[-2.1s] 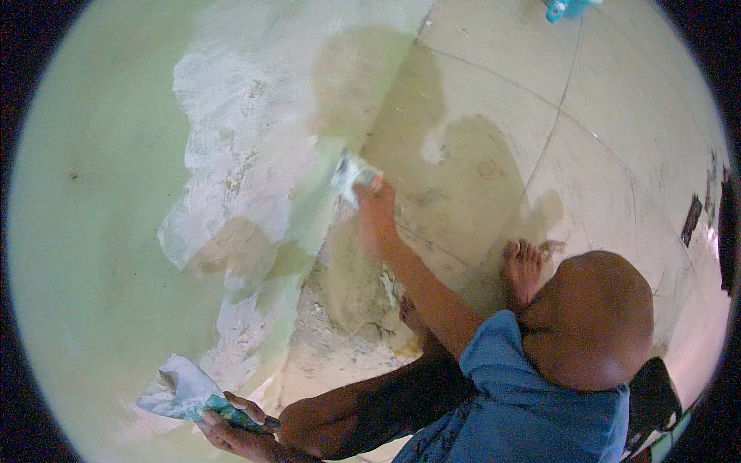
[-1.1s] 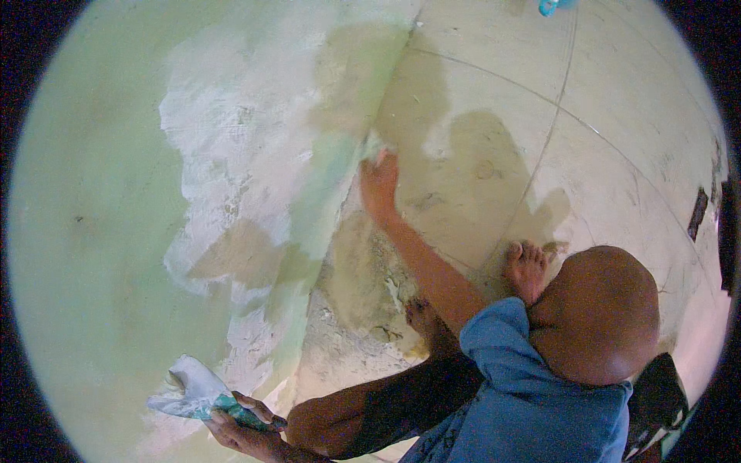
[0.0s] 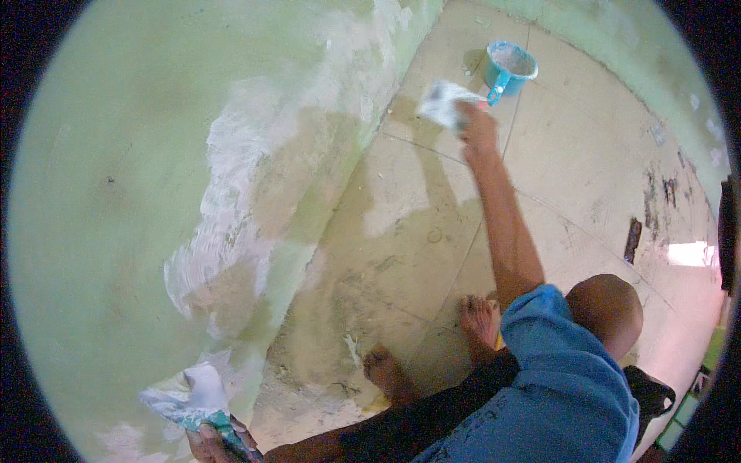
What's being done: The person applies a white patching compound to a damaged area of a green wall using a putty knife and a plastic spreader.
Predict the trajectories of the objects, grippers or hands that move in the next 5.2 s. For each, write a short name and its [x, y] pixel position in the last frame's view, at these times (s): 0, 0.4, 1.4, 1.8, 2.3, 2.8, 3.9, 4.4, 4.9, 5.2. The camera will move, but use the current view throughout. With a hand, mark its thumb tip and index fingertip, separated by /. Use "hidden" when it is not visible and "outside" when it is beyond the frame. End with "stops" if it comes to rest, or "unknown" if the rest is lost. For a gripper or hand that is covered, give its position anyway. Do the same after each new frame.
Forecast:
putty knife with teal handle: [200, 407] [285, 344] [315, 308] [273, 324] [178, 421] [171, 441] [172, 436] stops
flat spreader with orange grip: [449, 105] [513, 83] [338, 285] [390, 209] [338, 219] [302, 227] [269, 244] [305, 236] [244, 314] [241, 306]
left hand: [197, 423]/[208, 417] [267, 368]/[276, 362] [310, 310]/[327, 308] [270, 343]/[274, 336] [180, 437]/[193, 431] [180, 457]/[185, 444] [176, 446]/[181, 439] [173, 445]/[187, 440] stops
right hand: [455, 104]/[451, 105] [498, 94]/[494, 92] [365, 297]/[328, 292] [390, 225]/[385, 213] [331, 232]/[330, 228] [303, 245]/[307, 222] [263, 267]/[263, 233] [291, 258]/[298, 230] [252, 326]/[239, 294] [248, 318]/[237, 294]

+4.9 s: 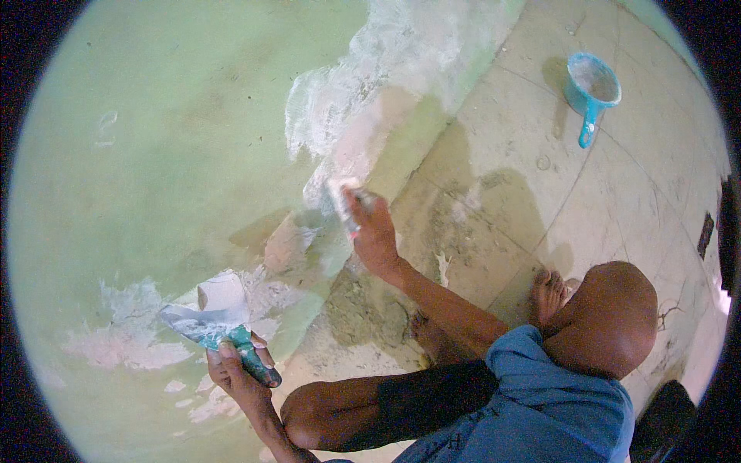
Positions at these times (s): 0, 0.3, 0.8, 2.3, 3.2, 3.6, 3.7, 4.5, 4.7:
flat spreader with orange grip: [345, 205] [341, 199] [354, 168] [442, 130] [438, 131] [396, 103] [392, 98] [451, 105] [440, 92]
right hand: [350, 222]/[346, 179] [345, 216]/[342, 183] [354, 193]/[362, 151] [443, 145]/[442, 137] [449, 142]/[434, 122] [383, 130]/[401, 91] [378, 125]/[395, 87] [441, 119]/[445, 112] [439, 107]/[446, 89]

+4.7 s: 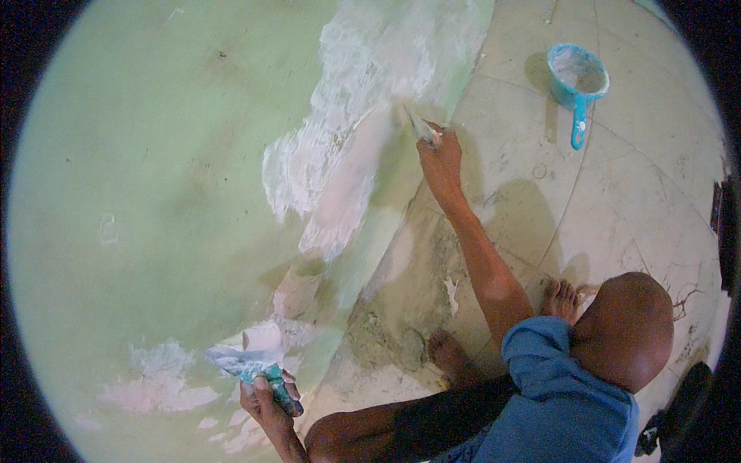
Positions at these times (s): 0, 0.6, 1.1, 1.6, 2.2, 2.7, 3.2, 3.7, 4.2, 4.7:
putty knife with teal handle: [256, 362] [259, 364] [259, 364] [261, 364] [261, 366] [264, 365] [262, 364] [259, 362] [267, 363] [285, 331]
flat spreader with orange grip: [421, 127] [369, 148] [394, 149] [325, 190] [357, 161] [381, 140] [418, 135] [386, 185] [396, 166] [330, 284]
left hand: [255, 376]/[269, 371] [257, 378]/[264, 368] [258, 377]/[271, 374] [260, 377]/[266, 366] [260, 379]/[263, 364] [260, 378]/[273, 373] [258, 377]/[273, 373] [256, 376]/[271, 372] [264, 374]/[278, 370] [278, 344]/[299, 343]
right hand: [422, 143]/[426, 123] [362, 168]/[368, 126] [384, 168]/[390, 131] [331, 216]/[328, 169] [358, 182]/[350, 141] [384, 167]/[377, 124] [409, 153]/[415, 124] [391, 194]/[386, 163] [406, 176]/[405, 156] [349, 290]/[312, 277]

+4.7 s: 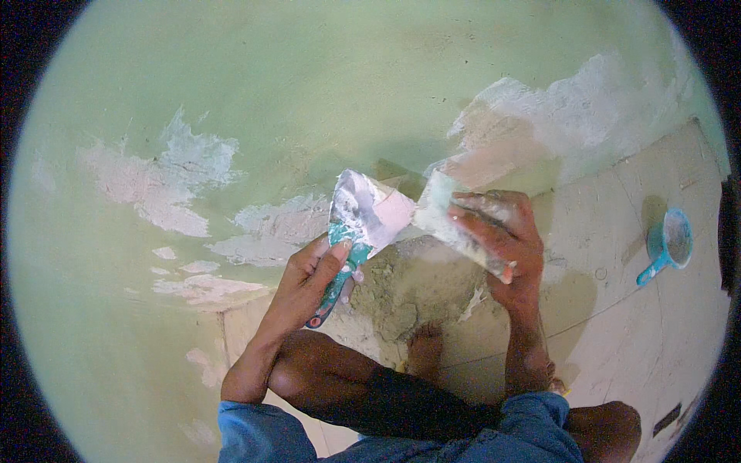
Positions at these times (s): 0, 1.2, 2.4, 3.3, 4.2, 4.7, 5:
putty knife with teal handle: [357, 237] [378, 262] [391, 239] [384, 251] [346, 245] [338, 237] [337, 242]
flat spreader with orange grip: [461, 227] [455, 224] [460, 233] [484, 212] [591, 174] [528, 142] [592, 127]
left hand: [345, 246]/[357, 258] [360, 261]/[370, 276] [352, 266]/[380, 225] [366, 255]/[377, 268] [335, 255]/[344, 263] [328, 250]/[333, 258] [332, 252]/[334, 261]
right hand: [468, 244]/[455, 210] [454, 230]/[445, 214] [471, 241]/[452, 231] [488, 233]/[481, 210] [581, 183]/[585, 175] [517, 159]/[546, 128] [576, 145]/[600, 114]

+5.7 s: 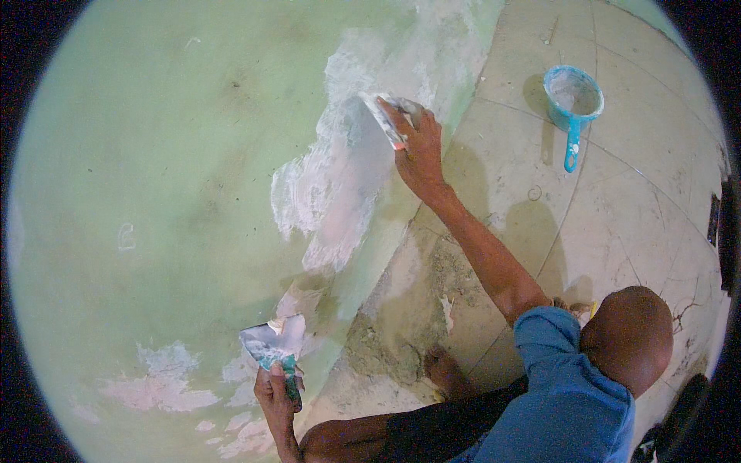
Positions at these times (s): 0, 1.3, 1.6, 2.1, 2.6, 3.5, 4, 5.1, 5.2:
putty knife with teal handle: [278, 353] [275, 352] [277, 352] [276, 353] [275, 354] [275, 352] [282, 348] [279, 351] [288, 338]
flat spreader with orange grip: [388, 118] [396, 167] [426, 130] [423, 140] [425, 168] [368, 201] [414, 148] [329, 201] [364, 203]
left hand: [272, 364]/[285, 368] [271, 363]/[282, 365] [274, 362]/[285, 367] [272, 363]/[284, 366] [270, 366]/[278, 367] [270, 364]/[279, 368] [278, 362]/[290, 365] [271, 362]/[285, 356] [277, 355]/[293, 349]
right hand: [396, 144]/[384, 107] [399, 187]/[401, 155] [414, 147]/[422, 137] [415, 158]/[425, 130] [420, 185]/[417, 152] [376, 215]/[371, 183] [413, 167]/[413, 157] [348, 212]/[321, 177] [367, 224]/[359, 188]

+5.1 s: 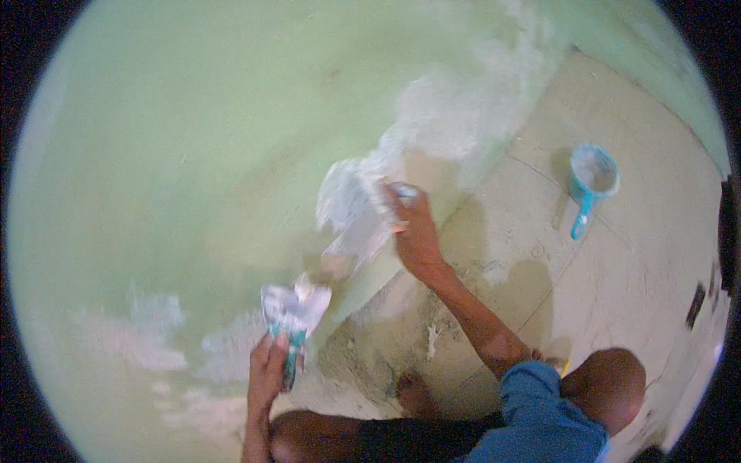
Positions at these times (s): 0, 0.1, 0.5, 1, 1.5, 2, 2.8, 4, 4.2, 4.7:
putty knife with teal handle: [291, 326] [304, 316] [305, 319] [313, 336] [304, 336] [277, 341] [280, 340] [276, 342] stops
flat spreader with orange grip: [387, 204] [419, 215] [373, 286] [415, 260] [386, 278] [417, 250] [389, 159] [350, 180] [342, 212] [362, 190]
left hand: [281, 335]/[293, 333] [290, 329]/[303, 329] [304, 340]/[311, 328] [305, 352]/[311, 346] [291, 350]/[309, 355] [268, 355]/[285, 356] [271, 355]/[285, 357] [266, 352]/[279, 356] stops
right hand: [398, 219]/[390, 181] [415, 233]/[418, 201] [384, 303]/[388, 288] [411, 272]/[392, 263] [391, 291]/[373, 271] [410, 261]/[391, 237] [402, 181]/[378, 154] [349, 199]/[355, 161] [345, 227]/[347, 187] [374, 207]/[359, 169]

